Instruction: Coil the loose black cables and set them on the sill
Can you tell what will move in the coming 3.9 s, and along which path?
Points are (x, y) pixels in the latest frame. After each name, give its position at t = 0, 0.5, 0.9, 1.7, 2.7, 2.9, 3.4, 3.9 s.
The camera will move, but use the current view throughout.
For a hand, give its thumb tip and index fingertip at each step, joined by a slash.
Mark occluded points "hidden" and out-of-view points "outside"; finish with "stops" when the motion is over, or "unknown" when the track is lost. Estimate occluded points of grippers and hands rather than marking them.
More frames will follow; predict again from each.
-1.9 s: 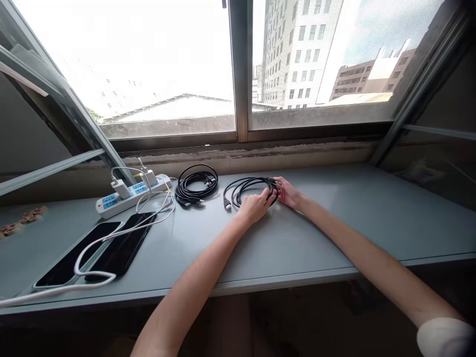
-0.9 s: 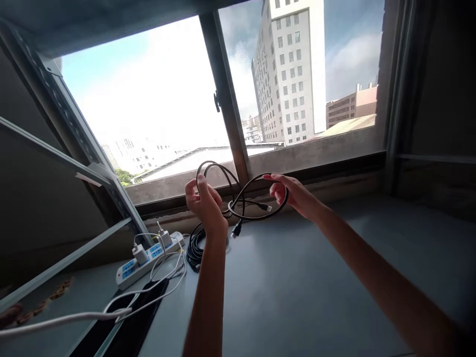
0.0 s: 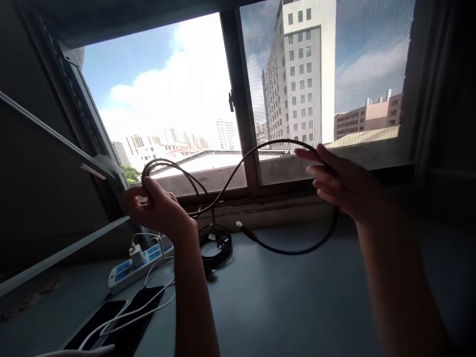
black HDMI cable: (234, 188) (255, 188) (262, 188) (257, 200) (279, 201) (276, 210) (272, 230) (279, 216)
right hand: (314, 146)/(295, 157) (335, 132)/(319, 132) (375, 117)/(339, 113) (347, 139)/(348, 138) (260, 173)/(260, 186) (250, 189)/(264, 207) (252, 222)/(256, 216) (271, 192)/(266, 191)

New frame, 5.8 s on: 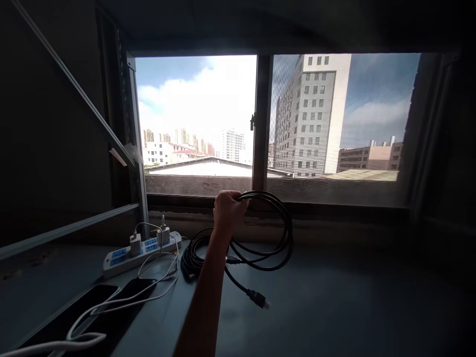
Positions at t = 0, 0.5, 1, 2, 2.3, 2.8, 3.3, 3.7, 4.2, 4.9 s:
black HDMI cable: (260, 236) (262, 238) (262, 234) (286, 238) (301, 214) (317, 201) (293, 205) (293, 190) (283, 197) (283, 205)
left hand: (246, 199)/(243, 210) (249, 201)/(246, 213) (247, 199)/(245, 211) (267, 197)/(266, 210) (276, 203)/(276, 214) (292, 213)/(293, 241) (282, 218)/(283, 224) (269, 191)/(275, 205) (257, 185)/(260, 192) (257, 190)/(263, 194)

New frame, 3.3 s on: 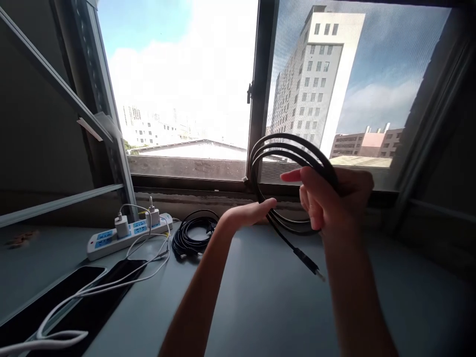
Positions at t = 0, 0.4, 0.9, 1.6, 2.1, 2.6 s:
black HDMI cable: (292, 184) (291, 169) (280, 176) (279, 185) (280, 189) (269, 191)
left hand: (277, 199)/(277, 205) (264, 170)/(270, 186) (251, 163)/(254, 171) (251, 168)/(258, 173) (276, 167)/(265, 180) (260, 156)/(245, 185)
right hand: (297, 165)/(286, 185) (315, 147)/(307, 164) (296, 158)/(299, 165) (296, 159)/(291, 137) (299, 158)/(289, 151) (277, 171)/(280, 168)

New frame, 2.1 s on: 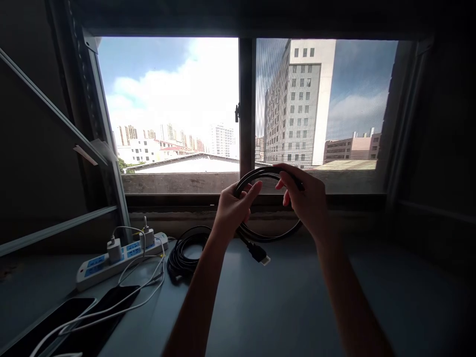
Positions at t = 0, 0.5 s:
black HDMI cable: (268, 203) (258, 205)
left hand: (262, 183)/(253, 196) (246, 174)/(234, 202)
right hand: (282, 174)/(273, 167) (265, 186)/(268, 183)

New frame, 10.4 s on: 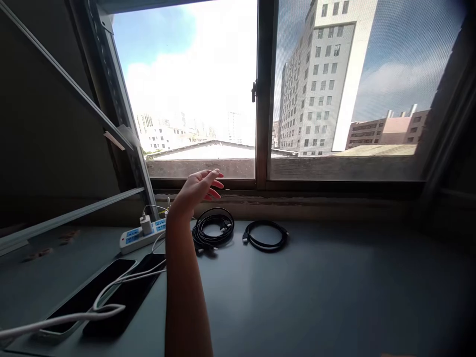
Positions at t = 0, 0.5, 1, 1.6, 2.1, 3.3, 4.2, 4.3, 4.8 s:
left hand: (221, 170)/(225, 178) (230, 169)/(236, 178) (237, 164)/(242, 171) (256, 153)/(259, 164) (275, 161)/(278, 180) (326, 183)/(313, 209) (267, 164)/(259, 186) (294, 180)/(278, 200) (312, 204)/(304, 220)

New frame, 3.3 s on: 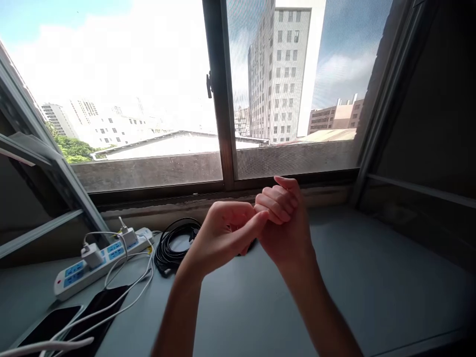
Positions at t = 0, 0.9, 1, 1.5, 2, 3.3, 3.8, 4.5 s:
black HDMI cable: (176, 244) (176, 244) (176, 244) (176, 244) (176, 244) (177, 245) (173, 242) (147, 213)
left hand: (271, 215)/(263, 240) (217, 191)/(212, 214) (243, 212)/(230, 232) (259, 239)/(254, 254) (258, 238)/(251, 254) (203, 230)/(192, 229) (195, 221)/(190, 223) (150, 174)/(169, 178)
right hand: (277, 177)/(293, 209) (265, 191)/(284, 217) (266, 190)/(282, 217) (276, 188)/(287, 223) (275, 188)/(285, 221) (305, 187)/(331, 226) (324, 193)/(352, 237) (205, 217)/(218, 216)

